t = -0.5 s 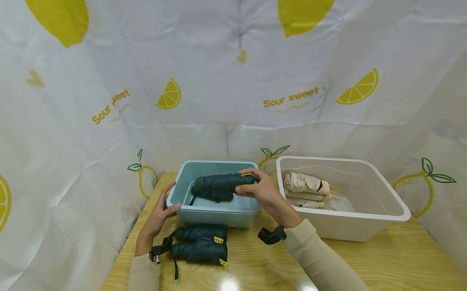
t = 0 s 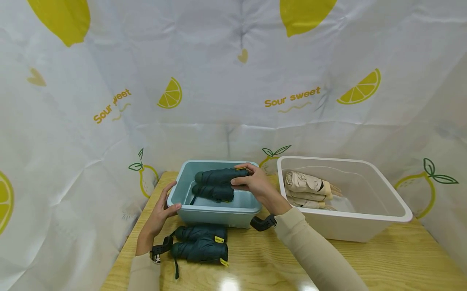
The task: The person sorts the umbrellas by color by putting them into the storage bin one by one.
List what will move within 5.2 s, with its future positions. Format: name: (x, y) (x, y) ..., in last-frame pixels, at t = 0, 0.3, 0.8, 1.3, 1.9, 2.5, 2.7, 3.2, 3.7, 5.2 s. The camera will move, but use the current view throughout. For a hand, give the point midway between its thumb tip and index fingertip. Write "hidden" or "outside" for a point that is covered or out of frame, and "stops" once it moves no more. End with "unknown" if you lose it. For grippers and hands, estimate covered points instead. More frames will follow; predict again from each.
dark green folded umbrella: (222, 177) (221, 175) (218, 175) (213, 179) (208, 182) (206, 188) (206, 189) (211, 195) (213, 199) (212, 202)
right hand: (238, 174) (235, 172) (231, 171) (224, 174) (217, 176) (214, 181) (215, 182) (226, 187) (230, 191) (227, 242)

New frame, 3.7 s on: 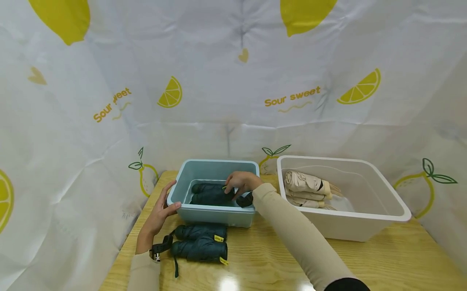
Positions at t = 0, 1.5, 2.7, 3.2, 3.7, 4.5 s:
dark green folded umbrella: (199, 250) (199, 250) (199, 250) (200, 251) (203, 250) (208, 247)
right hand: (229, 190) (226, 241) (220, 256) (218, 258) (221, 252) (224, 245)

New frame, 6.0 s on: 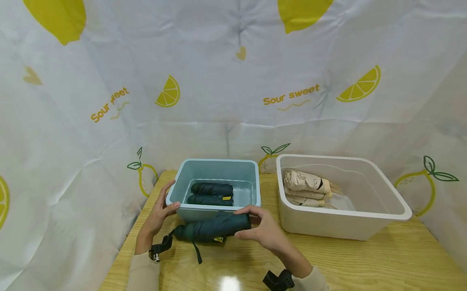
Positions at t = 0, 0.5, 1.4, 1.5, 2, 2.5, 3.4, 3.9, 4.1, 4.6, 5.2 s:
dark green folded umbrella: (217, 226) (224, 215) (224, 194) (222, 191) (216, 178) (213, 172) (213, 174) (214, 175) (214, 177) stops
right hand: (239, 225) (247, 216) (246, 195) (244, 192) (236, 177) (228, 170) (225, 170) (227, 172) (228, 173) (235, 171) (224, 178)

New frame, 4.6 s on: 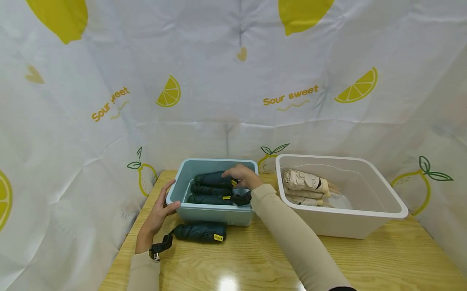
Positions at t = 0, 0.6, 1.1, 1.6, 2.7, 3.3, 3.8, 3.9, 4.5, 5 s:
right hand: (235, 170) (224, 178) (212, 228) (219, 240) (218, 238) (219, 240) (218, 236) stops

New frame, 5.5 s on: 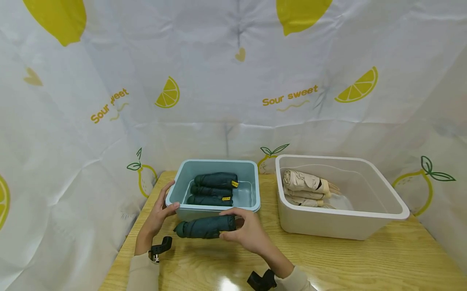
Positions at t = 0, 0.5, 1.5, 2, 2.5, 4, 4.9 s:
dark green folded umbrella: (207, 227) (213, 218) (217, 197) (214, 185) (211, 184) (210, 189) (210, 192)
right hand: (224, 227) (234, 218) (238, 197) (233, 183) (227, 180) (222, 185) (230, 187)

